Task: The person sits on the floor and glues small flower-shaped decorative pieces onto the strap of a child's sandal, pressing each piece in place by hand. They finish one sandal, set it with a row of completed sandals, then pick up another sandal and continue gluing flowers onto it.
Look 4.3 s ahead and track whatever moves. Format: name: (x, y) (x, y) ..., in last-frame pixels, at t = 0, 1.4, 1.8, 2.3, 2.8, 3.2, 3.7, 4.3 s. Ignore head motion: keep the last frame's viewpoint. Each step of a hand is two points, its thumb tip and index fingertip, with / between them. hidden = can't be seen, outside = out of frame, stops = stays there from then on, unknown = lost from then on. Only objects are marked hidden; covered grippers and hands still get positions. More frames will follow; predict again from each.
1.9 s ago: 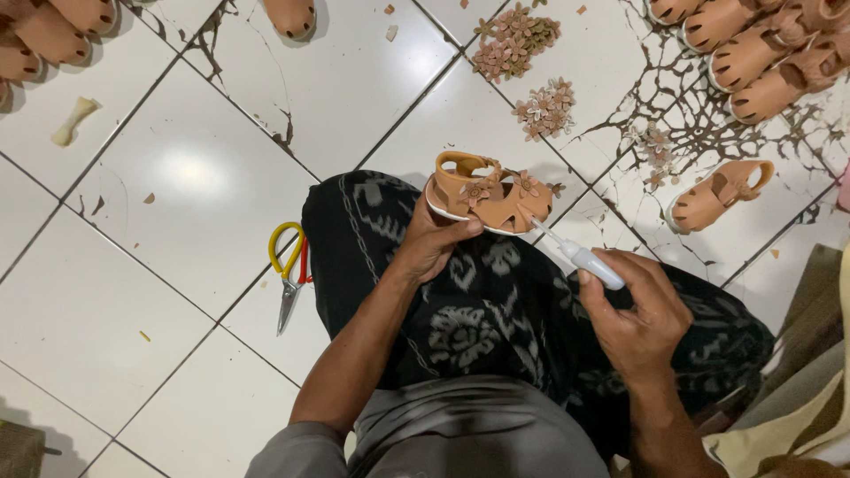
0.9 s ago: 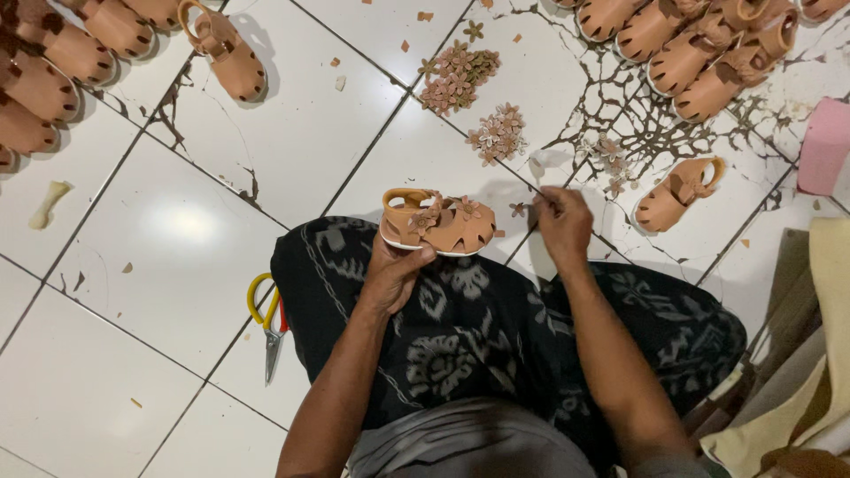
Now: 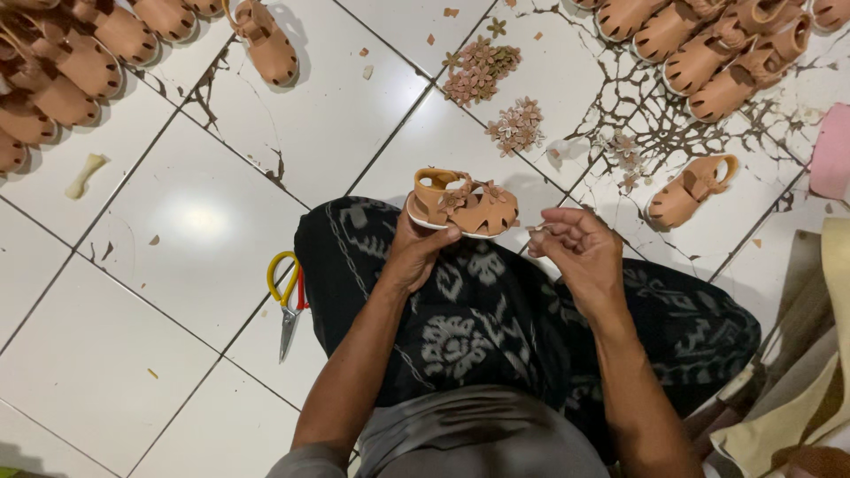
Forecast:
tan child's sandal with flowers: (462, 204) (465, 212) (465, 214) (467, 215) (468, 213) (475, 217) (481, 229) (486, 239)
small flower cutout: (537, 236) (501, 220) (503, 221) (500, 221) (501, 221) hidden hidden hidden
left hand: (457, 231)/(440, 187) (466, 238)/(446, 190) (468, 242)/(447, 192) (470, 245)/(448, 195) (467, 240)/(449, 193) (454, 217)/(459, 193) (454, 201)/(485, 211) (469, 212)/(488, 206)
right hand: (539, 236)/(540, 219) (505, 221)/(506, 221) (504, 219)/(507, 226) (500, 221)/(506, 252) (500, 222)/(502, 256) (537, 238)/(532, 266) (495, 234)/(493, 222) (473, 262)/(480, 263)

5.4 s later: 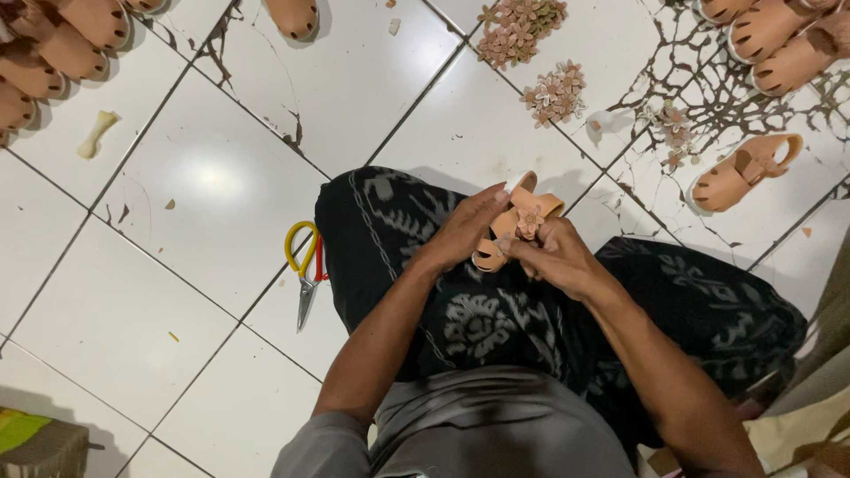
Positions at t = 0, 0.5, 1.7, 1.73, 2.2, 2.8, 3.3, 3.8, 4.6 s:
tan child's sandal with flowers: (515, 222) (506, 208) (532, 186) (527, 186) (524, 177) (528, 193) (494, 180) (492, 160) (538, 154)
white glue bottle: (600, 125) (600, 125) (600, 125) (600, 125) (600, 125) (600, 125) (600, 125) (587, 138) (684, 248)
left hand: (504, 192)/(524, 186) (476, 180)/(514, 189) (495, 166)/(520, 154) (495, 166)/(518, 153) (494, 169)/(501, 142) (510, 180)/(511, 143) (464, 181)/(463, 136) (462, 186)/(451, 148) (512, 200)/(489, 150)
right hand: (502, 244)/(515, 259) (533, 231)/(537, 205) (580, 222)/(601, 183) (577, 220)/(600, 186) (564, 213)/(591, 197) (542, 239)/(536, 230) (590, 188)/(603, 169) (568, 139)/(586, 140) (673, 248)/(695, 233)

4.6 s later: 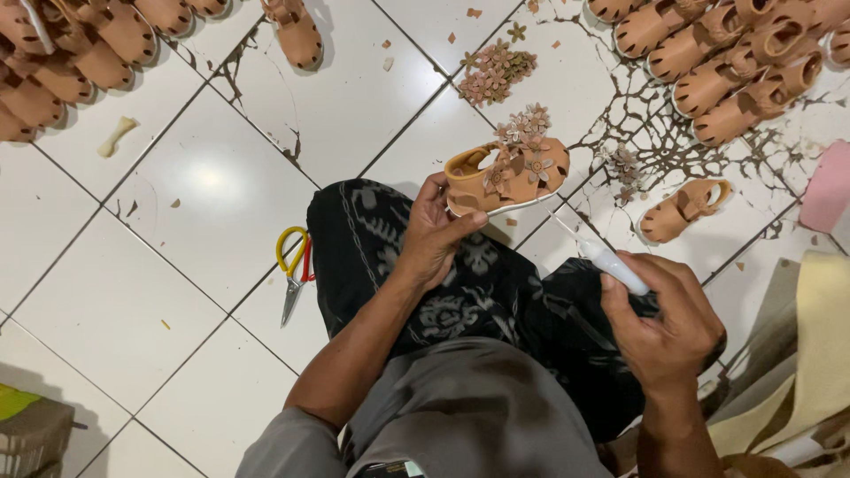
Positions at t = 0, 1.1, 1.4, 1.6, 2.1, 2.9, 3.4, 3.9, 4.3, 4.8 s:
tan child's sandal with flowers: (506, 179) (510, 181) (509, 182) (506, 182) (459, 172) (437, 179) (454, 177) stops
white glue bottle: (610, 264) (585, 255) (584, 255) (585, 256) (621, 215) (583, 120) stops
left hand: (482, 218)/(465, 174) (486, 219)/(470, 178) (482, 220)/(467, 179) (480, 220)/(465, 178) (441, 209)/(427, 168) (424, 211)/(408, 172) (437, 212)/(423, 174) stops
right hand: (611, 267)/(627, 254) (588, 260)/(605, 241) (587, 260)/(603, 241) (587, 259)/(603, 240) (609, 230)/(618, 216) (563, 152)/(572, 146) (522, 157)/(533, 152) (527, 160)/(537, 160) stops

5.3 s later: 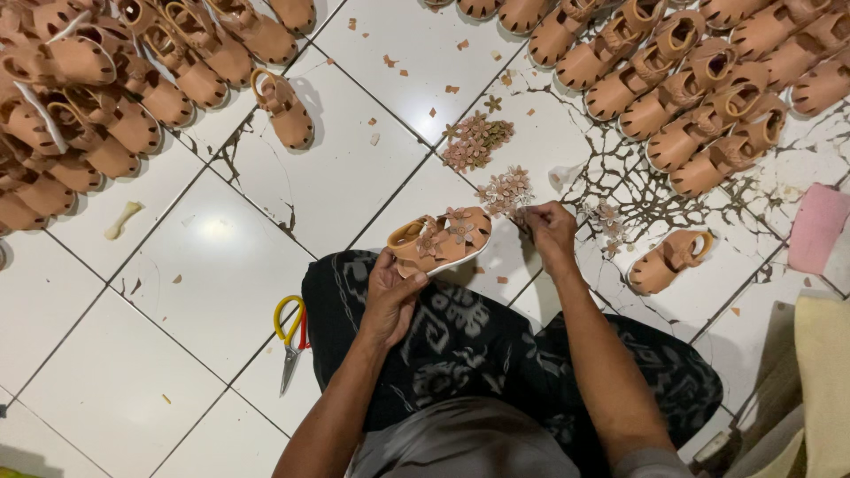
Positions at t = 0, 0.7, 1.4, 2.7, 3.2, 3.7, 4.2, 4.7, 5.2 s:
tan child's sandal with flowers: (438, 242) (450, 239) (468, 238) (479, 250) (482, 269) (487, 286) (492, 296) stops
small flower cutout: (519, 214) (528, 224) (478, 253) hidden hidden hidden hidden hidden hidden
left hand: (425, 276)/(412, 238) (435, 275)/(421, 236) (449, 283)/(432, 241) (452, 284)/(441, 246) (446, 256)/(461, 239) (467, 266)/(476, 251) (474, 270)/(484, 263) (472, 268)/(485, 267) (474, 258)/(485, 260)
right hand: (524, 209)/(525, 207) (538, 233)/(536, 224) (484, 265)/(486, 264) (504, 276)/(509, 290) (503, 281)/(500, 242) (486, 312)/(487, 301) (487, 319)/(480, 307) (482, 316)/(483, 313) (482, 306)/(481, 307)

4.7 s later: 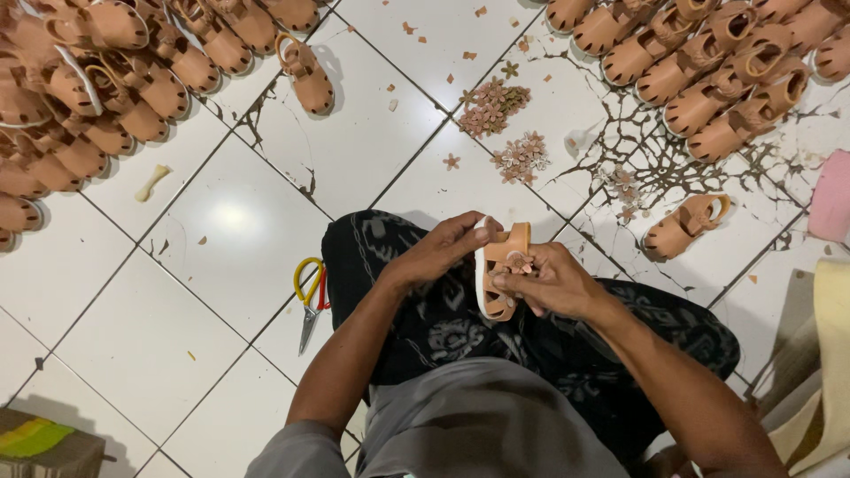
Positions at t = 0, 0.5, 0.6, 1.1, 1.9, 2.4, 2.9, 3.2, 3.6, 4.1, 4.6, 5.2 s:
tan child's sandal with flowers: (503, 268) (503, 264) (501, 261) (499, 267) (492, 231) (433, 218) (290, 174) (279, 168) (283, 187) (276, 181) (284, 190) (310, 176)
plain tan child's sandal: (305, 76) (305, 76) (305, 76) (305, 76) (305, 76) (305, 76) (305, 76) (305, 76) (321, 86) hidden hidden hidden
left hand: (487, 231)/(499, 234) (489, 222)/(499, 228) (492, 218)/(499, 226) (492, 217)/(498, 234) (437, 213)/(466, 196) (388, 240)/(393, 221) (310, 201)/(285, 200) (310, 162)/(284, 146) (355, 98)/(322, 70) (262, 148)/(243, 152) (244, 195)/(240, 174) (308, 170)/(304, 158)
right hand: (496, 280)/(496, 278) (496, 270)/(495, 272) (496, 271)/(496, 265) (512, 273)/(502, 254) (543, 249)/(528, 230) (522, 244)/(516, 228) (531, 254)/(530, 240) (540, 262)/(538, 250) (542, 265)/(543, 252) (539, 264)/(539, 251) (545, 270)/(544, 255) (555, 279)/(556, 261)

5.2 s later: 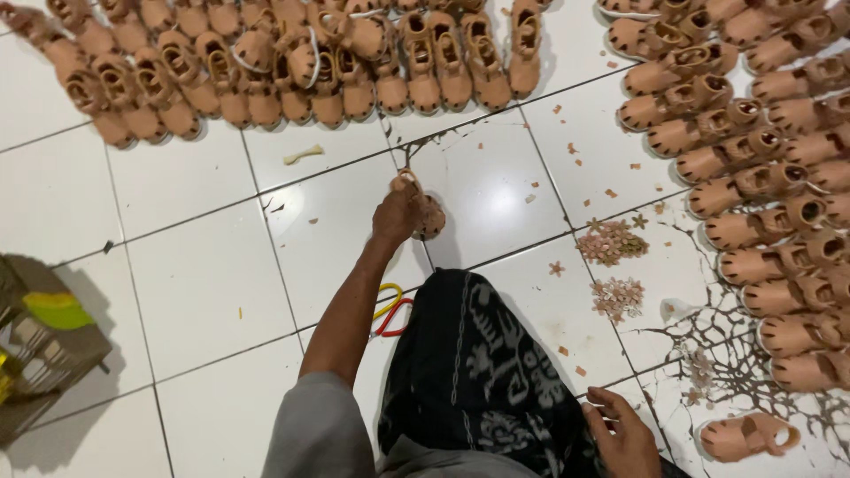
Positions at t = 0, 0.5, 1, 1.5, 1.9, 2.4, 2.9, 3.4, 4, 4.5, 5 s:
tan child's sandal with flowers: (422, 208) (454, 147) (451, 148) (533, 141) stops
tan child's sandal with ankle strap: (748, 437) (748, 437) (748, 437) (748, 437) (709, 430) (623, 362) (602, 378) (595, 392) (623, 406) (617, 425) (587, 418)
left hand: (417, 201)/(417, 190) (449, 159)/(445, 130) (449, 178)/(435, 134) (487, 186)/(493, 136) (492, 275)/(487, 243) (600, 315)/(622, 353) (576, 317)/(617, 359) (575, 322)/(616, 373) (602, 324)/(652, 384) (600, 343)/(639, 407) (595, 355)/(615, 412)
right hand: (586, 408)/(591, 391) (583, 416)/(589, 404) (557, 422)/(562, 413) (659, 388)/(668, 377) (704, 411)/(713, 445) (628, 386)/(665, 353) (632, 383)/(636, 366) (624, 389)/(619, 387) (644, 443)/(647, 439) (640, 435)/(634, 428) (614, 448)/(603, 401)

